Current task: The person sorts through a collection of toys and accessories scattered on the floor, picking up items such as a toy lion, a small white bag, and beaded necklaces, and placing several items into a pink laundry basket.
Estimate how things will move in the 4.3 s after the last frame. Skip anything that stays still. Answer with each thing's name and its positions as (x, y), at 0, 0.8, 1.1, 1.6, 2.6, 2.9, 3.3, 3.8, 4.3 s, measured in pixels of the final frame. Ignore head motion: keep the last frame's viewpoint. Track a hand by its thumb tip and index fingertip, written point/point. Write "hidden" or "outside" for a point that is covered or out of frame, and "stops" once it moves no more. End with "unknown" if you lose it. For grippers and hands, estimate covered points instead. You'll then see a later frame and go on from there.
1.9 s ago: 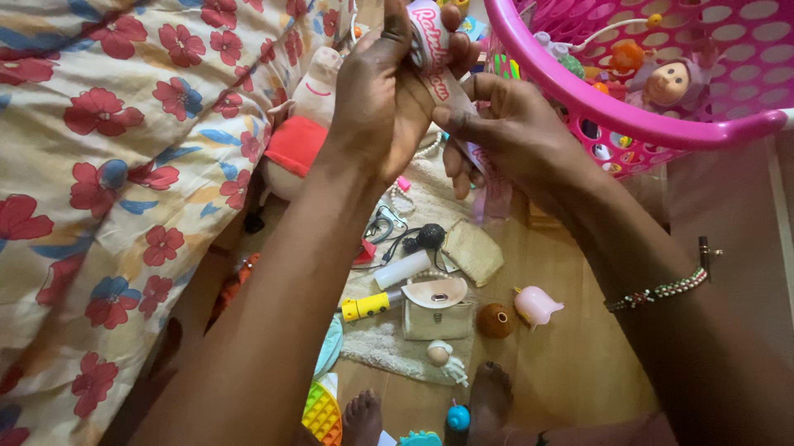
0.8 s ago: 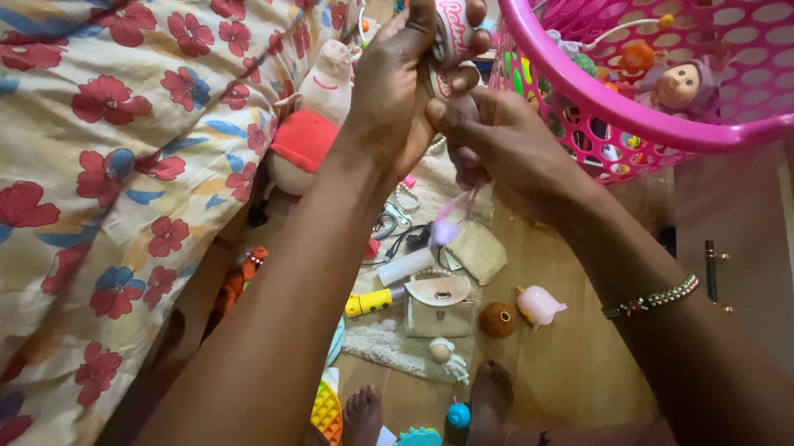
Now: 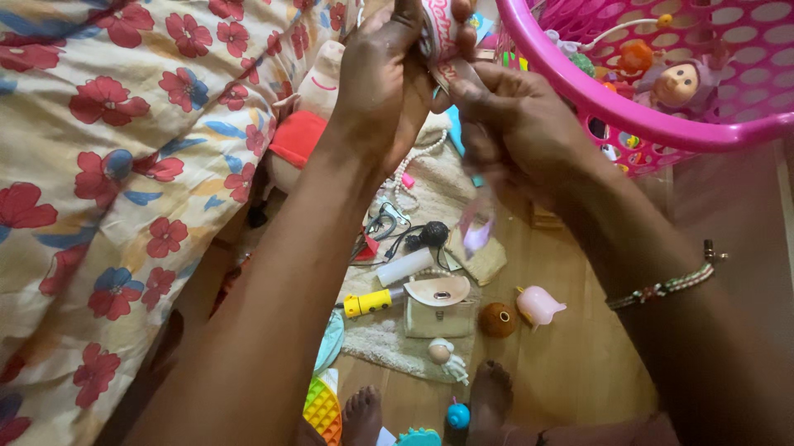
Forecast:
lilac strap with pink lettering: (438, 35) (455, 36) (460, 47) (471, 82) (484, 61) (474, 77) (485, 47) (495, 44) (495, 95)
left hand: outside outside/(466, 15) (462, 6)/(474, 35) (477, 67)/(479, 49) (451, 30)/(477, 22) (455, 44)/(490, 41) (468, 30)/(498, 7) (490, 48)/(511, 31) (482, 89)/(504, 60)
right hand: (455, 76)/(436, 102) (463, 73)/(451, 94) (457, 87)/(435, 101) (507, 32)/(469, 109) (520, 33)/(479, 89) (492, 72)/(476, 131) (514, 54)/(505, 98) (492, 77)/(510, 127) (503, 44)/(497, 114)

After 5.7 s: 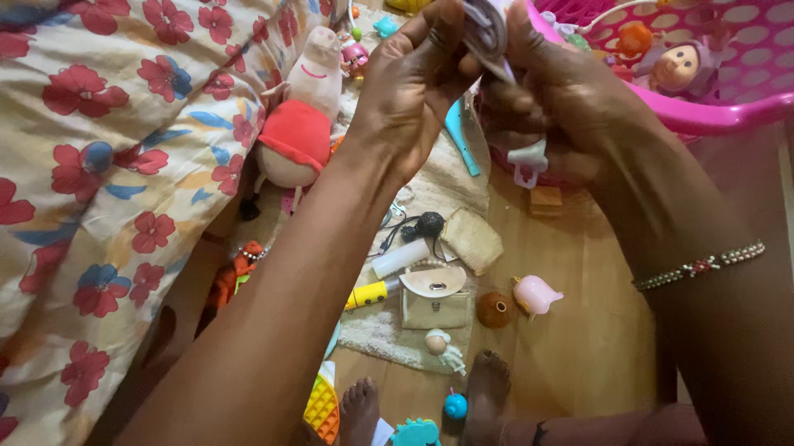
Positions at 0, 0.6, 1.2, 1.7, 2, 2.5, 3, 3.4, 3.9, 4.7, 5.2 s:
lilac strap with pink lettering: (485, 35) (489, 28) (476, 62) (478, 93) (485, 101) (466, 77) (470, 71) (481, 65) (513, 39) (557, 9) (617, 68)
left hand: (447, 18)/(465, 14) (455, 12)/(473, 17) (468, 75)/(485, 35) (464, 112)/(483, 94) (479, 128)/(486, 85) (470, 107)/(458, 67) (486, 90)/(478, 46) (493, 67)/(480, 29) (498, 53)/(490, 50) (537, 18)/(523, 10) (629, 66)/(604, 51)
right hand: (529, 7)/(475, 77) (521, 2)/(478, 61) (494, 90)/(501, 124) (492, 97)/(493, 116) (488, 99)/(494, 102) (493, 61)/(489, 83) (485, 56)/(466, 70) (486, 57)/(482, 55) (523, 40)/(534, 21) (564, 29)/(572, 18) (628, 95)/(628, 73)

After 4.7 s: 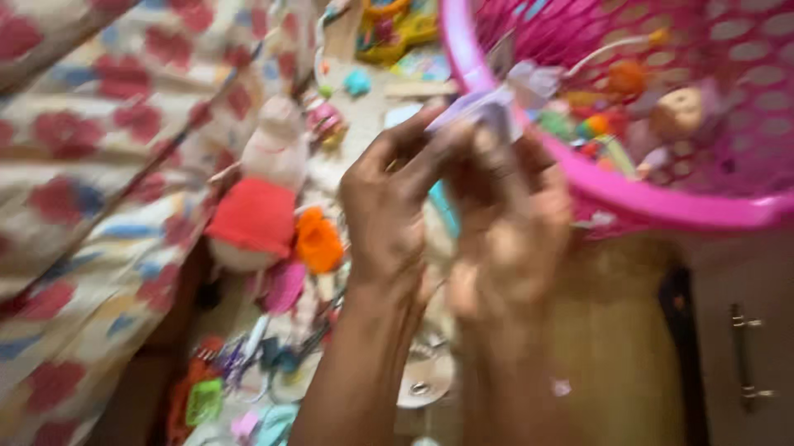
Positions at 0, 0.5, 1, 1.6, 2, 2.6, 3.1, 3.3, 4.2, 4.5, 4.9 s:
lilac strap with pink lettering: (478, 114) (567, 170) (589, 106) (585, 55) (566, 126) (587, 141) (555, 118) (555, 124) hidden hidden hidden
left hand: (452, 130)/(441, 110) (578, 184)/(548, 150) (574, 152)/(556, 119) (576, 85)/(552, 89) (567, 140)/(547, 147) (587, 156)/(572, 155) (565, 139)/(560, 128) (557, 140)/(562, 127) (554, 135)/(561, 126) (553, 132)/(556, 125) (544, 70)/(554, 56)
right hand: (488, 143)/(499, 122) (586, 203)/(585, 166) (642, 109)/(622, 76) (627, 41)/(632, 22) (644, 105)/(633, 111) (598, 139)/(591, 133) (561, 117)/(559, 114) (560, 124)/(562, 122) (539, 173)/(534, 176) (536, 163)/(534, 167) (572, 70)/(577, 74)

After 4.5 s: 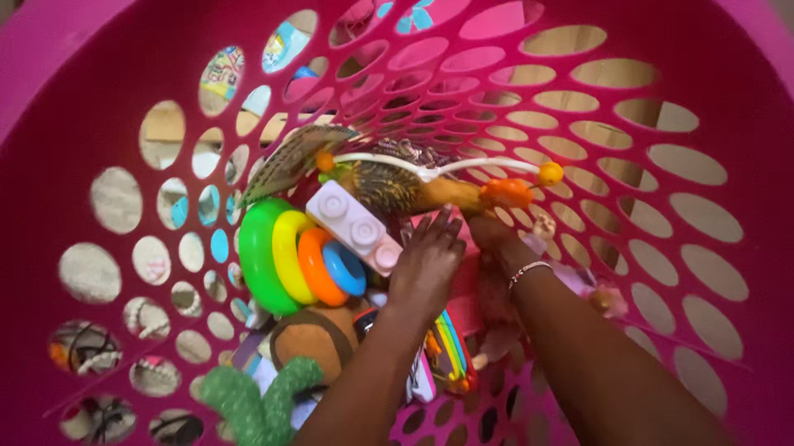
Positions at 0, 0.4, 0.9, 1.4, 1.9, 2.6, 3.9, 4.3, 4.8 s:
left hand: (448, 263)/(458, 246) (356, 298)/(388, 264) unknown
right hand: (459, 226)/(459, 224) (445, 261)/(461, 259) unknown

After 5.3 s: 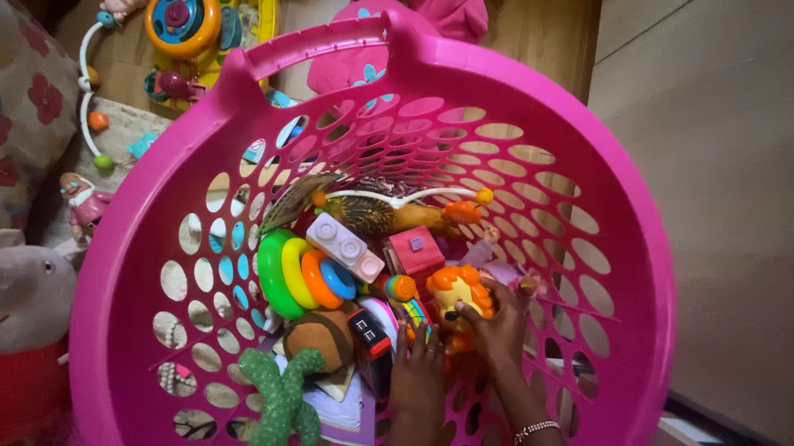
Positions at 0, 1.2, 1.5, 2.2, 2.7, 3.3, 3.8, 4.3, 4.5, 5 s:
orange toy lion: (459, 301) (433, 308) (424, 311) (436, 312) (443, 305) (433, 298) (422, 290) (445, 281) (431, 291) (397, 359)
doll in purple hooded outfit: (502, 280) (502, 280) (502, 280) (502, 280) (502, 280) (478, 271) (473, 245) (489, 236) (475, 256) (475, 256)
left hand: (441, 373)/(440, 341) (429, 383)/(438, 338) (422, 367)/(427, 335) (427, 358)/(435, 319) (446, 322)/(463, 301) (432, 321)/(453, 302) (436, 313)/(437, 299) (437, 319)/(447, 291) (428, 328)/(439, 300) (349, 343)/(350, 327)
right hand: (457, 303)/(481, 279) (452, 307)/(450, 295) (439, 317)/(440, 289) (462, 333)/(456, 299) (458, 336)/(471, 304) (459, 307)/(458, 305) (456, 277)/(455, 268) (474, 287)/(473, 262) (457, 316)/(466, 273) (422, 317)/(440, 289)

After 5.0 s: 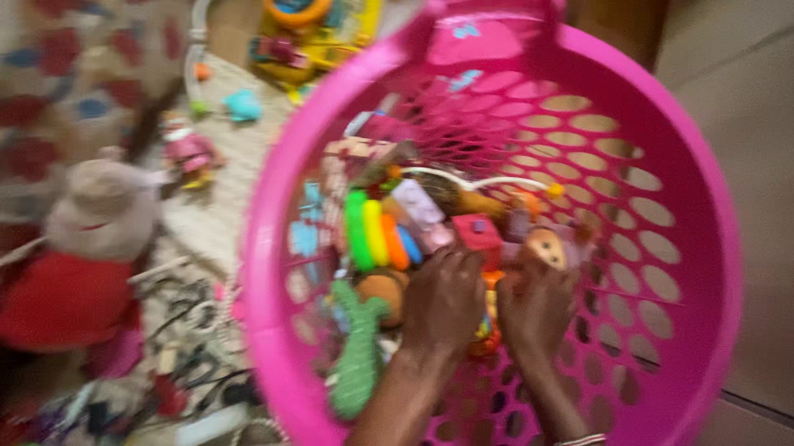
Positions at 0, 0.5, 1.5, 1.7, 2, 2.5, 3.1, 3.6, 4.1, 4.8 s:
small white flap purse: hidden outside outside outside outside outside (138, 392) (343, 282) (325, 316) (334, 313)
purple and silver bead necklaces: hidden (46, 429) (46, 429) (46, 429) (46, 429) (46, 429) (46, 429) (46, 429) (46, 429) (109, 399)
small lime green toy basket: hidden outside outside outside outside outside outside outside outside (73, 439)
left hand: (478, 273)/(477, 264) outside outside outside outside outside (124, 435)/(46, 409) (180, 406)/(154, 396) (138, 418)/(133, 406) (129, 425)/(130, 415)
right hand: (508, 278)/(522, 259) (145, 312)/(127, 275) outside outside outside/(94, 445) outside (231, 382)/(235, 357) (355, 297)/(355, 298) (309, 343)/(314, 349) (226, 362)/(229, 367)

